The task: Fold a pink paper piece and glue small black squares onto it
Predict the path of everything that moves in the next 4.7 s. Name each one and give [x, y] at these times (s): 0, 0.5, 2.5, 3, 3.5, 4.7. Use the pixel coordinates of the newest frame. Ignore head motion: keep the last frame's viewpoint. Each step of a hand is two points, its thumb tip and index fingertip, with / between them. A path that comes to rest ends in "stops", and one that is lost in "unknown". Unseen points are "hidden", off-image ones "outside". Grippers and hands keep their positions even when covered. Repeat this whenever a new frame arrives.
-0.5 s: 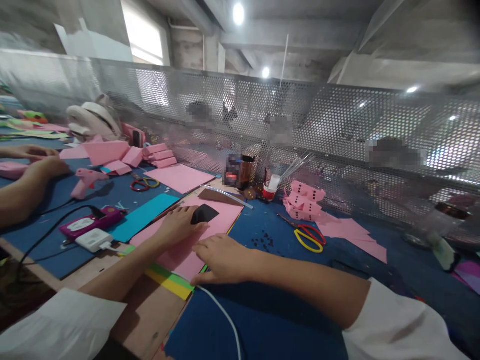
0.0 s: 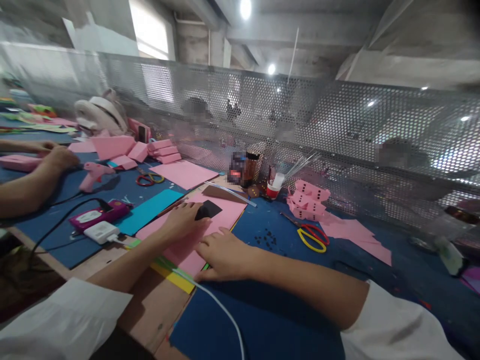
large pink paper sheet: [192, 237] [193, 235] [201, 200] [233, 151] [268, 235] [275, 273]
right hand: [193, 279]/[203, 254] [198, 261]/[202, 262] [234, 171]/[240, 176] [360, 122]/[365, 132] [344, 261]/[346, 259] [362, 316]/[350, 310]

